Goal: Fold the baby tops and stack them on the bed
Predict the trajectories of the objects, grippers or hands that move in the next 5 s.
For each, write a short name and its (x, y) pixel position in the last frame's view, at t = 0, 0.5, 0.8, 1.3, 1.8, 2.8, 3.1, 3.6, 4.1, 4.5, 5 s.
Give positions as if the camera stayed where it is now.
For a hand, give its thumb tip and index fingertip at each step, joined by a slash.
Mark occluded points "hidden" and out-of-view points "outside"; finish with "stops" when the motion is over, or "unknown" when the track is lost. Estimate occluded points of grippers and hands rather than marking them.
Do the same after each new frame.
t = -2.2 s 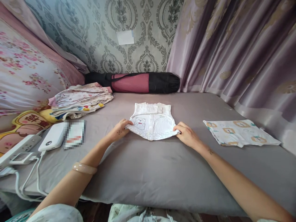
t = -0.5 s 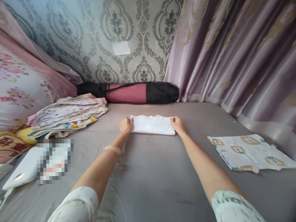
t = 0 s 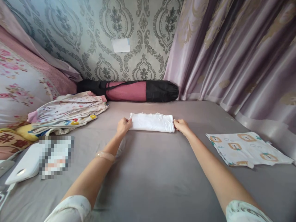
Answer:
left hand: (131, 119)/(129, 122) (132, 127)/(128, 129) (130, 128)/(126, 130) (147, 121)/(147, 117) (147, 121)/(147, 116) (139, 121)/(135, 116) (136, 121)/(133, 116) (139, 119)/(137, 114) (140, 121)/(138, 117) (144, 121)/(142, 116) (146, 120)/(145, 116)
right hand: (174, 120)/(173, 126) (170, 128)/(173, 132) (171, 129)/(175, 133) (156, 122)/(154, 117) (149, 122)/(148, 116) (161, 121)/(162, 116) (164, 121)/(166, 116) (162, 120)/(164, 115) (160, 121)/(163, 116) (157, 121)/(158, 116) (155, 119)/(156, 115)

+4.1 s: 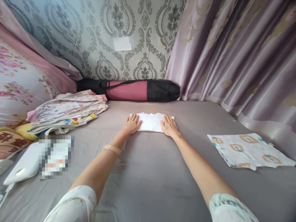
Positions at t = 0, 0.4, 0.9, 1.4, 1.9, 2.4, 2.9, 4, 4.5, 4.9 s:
left hand: (141, 121)/(139, 116) (145, 121)/(143, 116) (147, 120)/(146, 115) (150, 121)/(148, 117) (150, 121)/(149, 117) (135, 122)/(135, 118) (133, 122)/(134, 117) (128, 118)/(128, 113) (131, 119)/(132, 113) (136, 123)/(138, 117)
right hand: (161, 121)/(164, 117) (158, 121)/(159, 116) (156, 120)/(157, 115) (154, 120)/(155, 115) (152, 121)/(152, 116) (145, 120)/(147, 116) (142, 120)/(144, 114) (130, 120)/(131, 114) (131, 120)/(131, 113) (139, 122)/(138, 117)

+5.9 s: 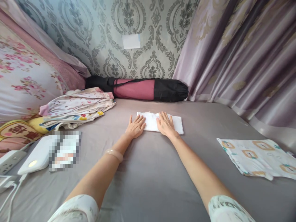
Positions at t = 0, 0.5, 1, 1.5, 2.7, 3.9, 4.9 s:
white baby top: (159, 123) (159, 123) (159, 123) (159, 123) (159, 123) (160, 119) (159, 135)
left hand: (145, 124)/(146, 118) (145, 124)/(146, 119) (145, 124)/(146, 119) (148, 117)/(147, 114) (149, 116)/(147, 113) (145, 109)/(143, 108) (130, 142)/(138, 140)
right hand: (157, 119)/(158, 114) (162, 120)/(163, 115) (167, 120)/(169, 116) (170, 120)/(174, 116) (170, 119)/(173, 115) (178, 114)/(177, 114) (188, 146)/(178, 142)

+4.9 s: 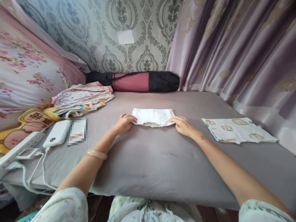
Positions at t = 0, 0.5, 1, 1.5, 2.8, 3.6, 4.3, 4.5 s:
left hand: (129, 124)/(136, 123) (151, 117)/(151, 112) (152, 119)/(151, 114) (151, 115)/(152, 111) (144, 114)/(144, 111) (138, 115)/(138, 110) (139, 117)/(141, 113) (139, 117)/(141, 113)
right hand: (177, 125)/(169, 123) (156, 116)/(155, 110) (155, 117)/(153, 112) (153, 115)/(152, 110) (158, 115)/(157, 111) (166, 115)/(167, 110) (157, 115)/(157, 111) (154, 113)/(155, 109)

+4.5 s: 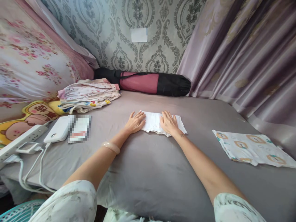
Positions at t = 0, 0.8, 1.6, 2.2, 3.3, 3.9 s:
left hand: (144, 121)/(146, 116) (143, 121)/(146, 116) (139, 116)/(142, 112) (134, 112)/(137, 110) (144, 121)/(146, 117) (155, 120)/(156, 115)
right hand: (161, 118)/(162, 113) (152, 118)/(154, 114) (145, 117)/(147, 113) (138, 116)/(140, 111) (152, 119)/(152, 114) (160, 120)/(159, 114)

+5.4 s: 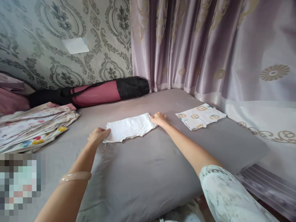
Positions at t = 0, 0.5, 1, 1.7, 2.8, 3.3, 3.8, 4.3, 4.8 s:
white baby top: (129, 128) (128, 128) (134, 125) (187, 113) (203, 114) stops
right hand: (152, 116)/(154, 117) (147, 120)/(150, 118) (153, 117)/(153, 117) (197, 101)/(201, 101) (220, 103)/(219, 102) (221, 106)/(218, 105) (212, 106)/(210, 105) (204, 107)/(204, 106) (193, 110)/(191, 108)

